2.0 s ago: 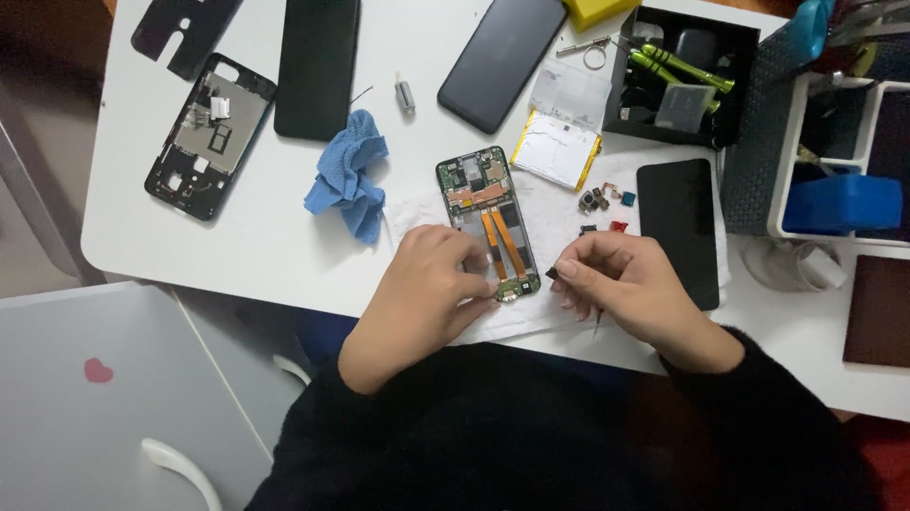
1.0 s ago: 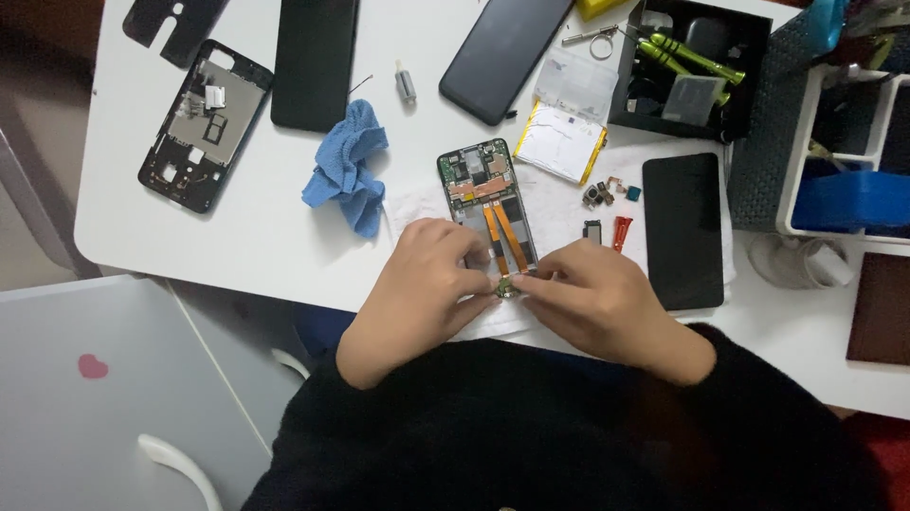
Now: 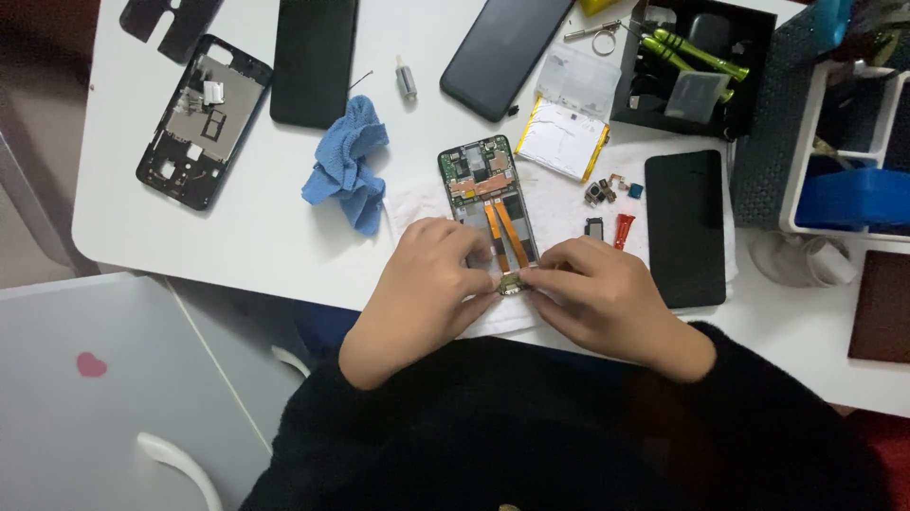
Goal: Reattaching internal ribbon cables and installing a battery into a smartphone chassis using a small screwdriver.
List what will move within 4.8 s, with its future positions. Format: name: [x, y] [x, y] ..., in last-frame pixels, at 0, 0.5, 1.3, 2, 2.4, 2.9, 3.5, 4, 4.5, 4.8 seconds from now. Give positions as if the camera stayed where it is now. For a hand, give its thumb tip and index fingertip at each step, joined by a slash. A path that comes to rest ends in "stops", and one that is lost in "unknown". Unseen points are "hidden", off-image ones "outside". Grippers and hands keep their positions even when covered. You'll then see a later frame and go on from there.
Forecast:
open smartphone chassis: [491, 214] [491, 214] [491, 214] [491, 214] [491, 214] [496, 217] [507, 219] [518, 230] [504, 234] [502, 235]
white battery with yellow edges: [563, 139] [563, 139] [563, 139] [563, 139] [563, 139] [563, 139] [563, 139] [563, 139] [561, 128] [604, 113]
left hand: [484, 298]/[487, 290] [490, 296]/[491, 289] [492, 289]/[472, 261] [501, 287]/[474, 255] [504, 286]/[474, 232] [514, 294]/[472, 172] [521, 297]/[518, 173] [529, 308]/[510, 171] [516, 306]/[488, 179] [517, 312]/[491, 182]
right hand: [533, 293]/[521, 279] [531, 303]/[547, 303] [526, 299]/[525, 290] [564, 280]/[543, 270] [552, 292]/[537, 279] [575, 272]/[554, 242] [564, 275]/[546, 224] [583, 232]/[576, 209] [578, 160]/[573, 149] [662, 111]/[644, 114]

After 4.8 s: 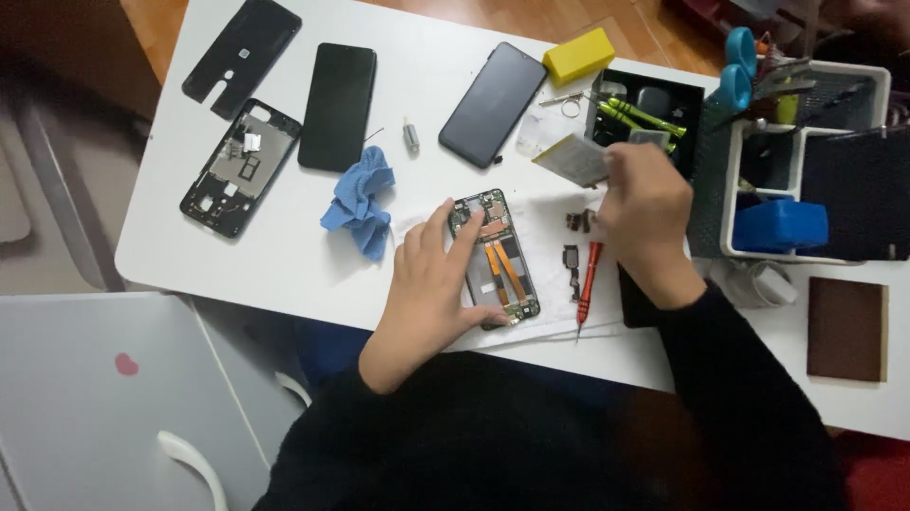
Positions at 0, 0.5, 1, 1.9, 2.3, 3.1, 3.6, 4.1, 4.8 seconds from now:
white battery with yellow edges: [574, 160] [543, 253] [508, 262] [499, 276] stops
left hand: [505, 325]/[480, 211] [511, 292]/[500, 213] [499, 297]/[509, 262] [484, 294]/[491, 269] [484, 297]/[489, 273] [485, 295]/[494, 267] [488, 293]/[497, 265] [474, 294]/[472, 273] [467, 272]/[458, 259]
right hand: [618, 157]/[604, 160] [555, 209]/[544, 211] [525, 242]/[525, 216] [514, 258]/[501, 243] [510, 258]/[503, 238] [523, 237]/[509, 228] [506, 251]/[514, 249] [516, 273]/[504, 237] [505, 310]/[495, 246]

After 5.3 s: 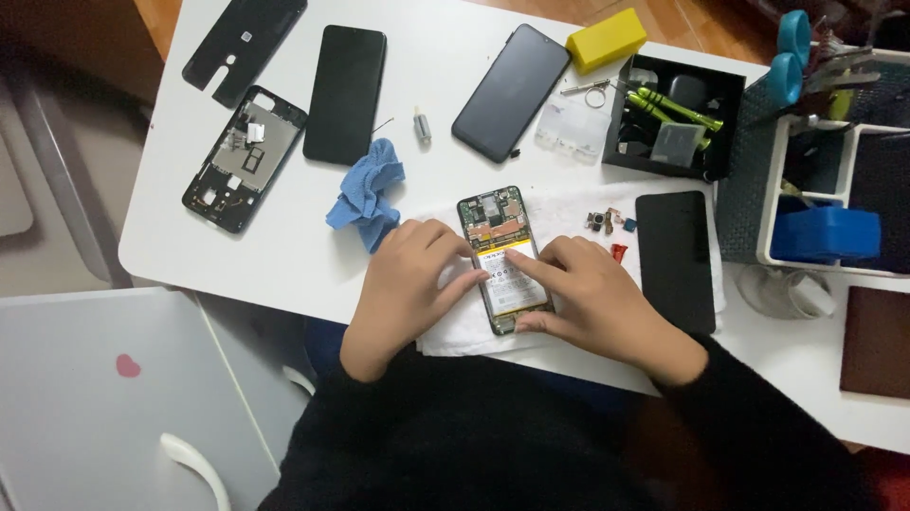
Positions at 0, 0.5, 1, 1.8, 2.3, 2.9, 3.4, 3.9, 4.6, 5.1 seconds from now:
blue cloth: [367, 193] [367, 193] [367, 193] [381, 180] [282, 198] [302, 182] [301, 199] stops
black loudspeaker module: [591, 265] [591, 265] [591, 265] [591, 265] [591, 265] [598, 268] [562, 276] [524, 299] [576, 247] [576, 248]
thin black antenna cable: [381, 128] [381, 128] [381, 128] [381, 128] [381, 128] [381, 128] [381, 128] [381, 128] [387, 164] [394, 171]
left hand: [479, 274]/[470, 257] [480, 274]/[470, 256] [480, 275]/[471, 256] [423, 216]/[405, 180] [284, 198]/[269, 191] [321, 185]/[306, 168] [417, 237]/[408, 213] [529, 306]/[531, 266] [380, 194]/[374, 212] [377, 203]/[374, 217]
right hand: [519, 320]/[507, 250] [512, 321]/[512, 238] [516, 322]/[515, 241] [657, 220]/[635, 180] [620, 236]/[616, 211] [596, 293]/[612, 255] [558, 288]/[549, 253] [540, 319]/[523, 267] [583, 265]/[577, 218] [584, 266]/[577, 219]

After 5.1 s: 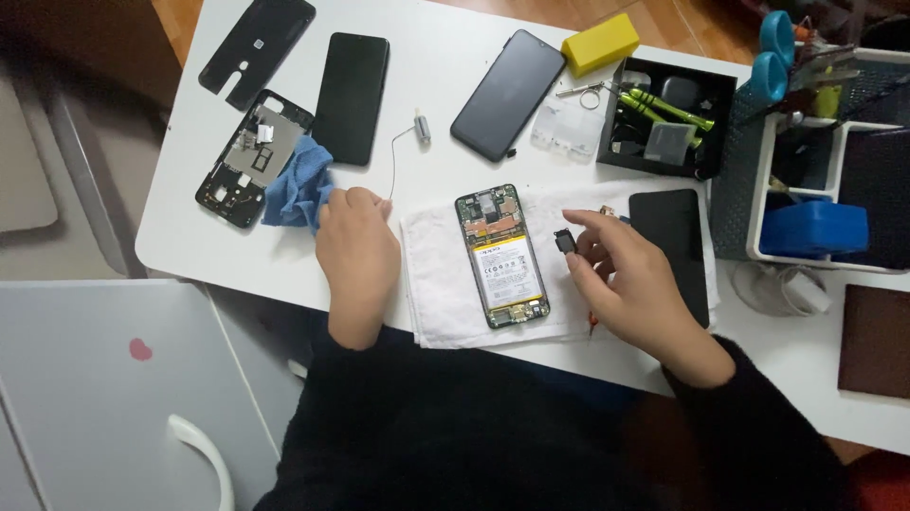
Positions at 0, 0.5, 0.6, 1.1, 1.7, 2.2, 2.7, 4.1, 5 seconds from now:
thin black antenna cable: [394, 170] [402, 202] [428, 213] [541, 262] [541, 238] [528, 237] [529, 246] [535, 246] [545, 241]
left hand: [377, 200]/[375, 214] [374, 219]/[373, 205] [424, 250]/[427, 228] [529, 245]/[540, 233] [537, 201]/[528, 192] [527, 190]/[526, 182] [523, 203]/[525, 189] [516, 314]/[496, 286] [509, 313]/[497, 291]
right hand: [575, 261]/[568, 215] [579, 253]/[571, 217] [578, 232]/[579, 203] [542, 294]/[528, 297] [548, 281]/[550, 243] [536, 298]/[525, 281] [529, 302]/[516, 298] [535, 302]/[527, 300] [534, 310]/[525, 309]

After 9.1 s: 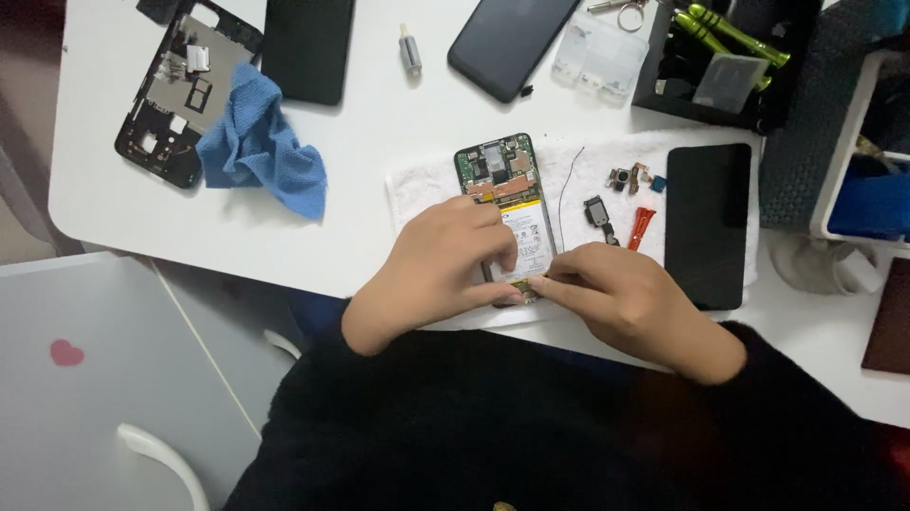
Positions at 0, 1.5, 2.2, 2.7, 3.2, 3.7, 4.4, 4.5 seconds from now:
thin black antenna cable: [560, 207] [568, 209] [566, 210] [563, 210] [562, 208] [574, 188] [570, 188] [560, 189]
left hand: [528, 298]/[507, 265] [522, 294]/[509, 264] [529, 292]/[538, 284] [515, 296]/[547, 282] stops
right hand: [556, 286]/[539, 286] [550, 287]/[533, 283] [567, 255]/[558, 225] [574, 238]/[564, 212] [574, 165]/[580, 167] [581, 184]/[589, 190] [582, 179]/[579, 181] [575, 183]/[568, 187]

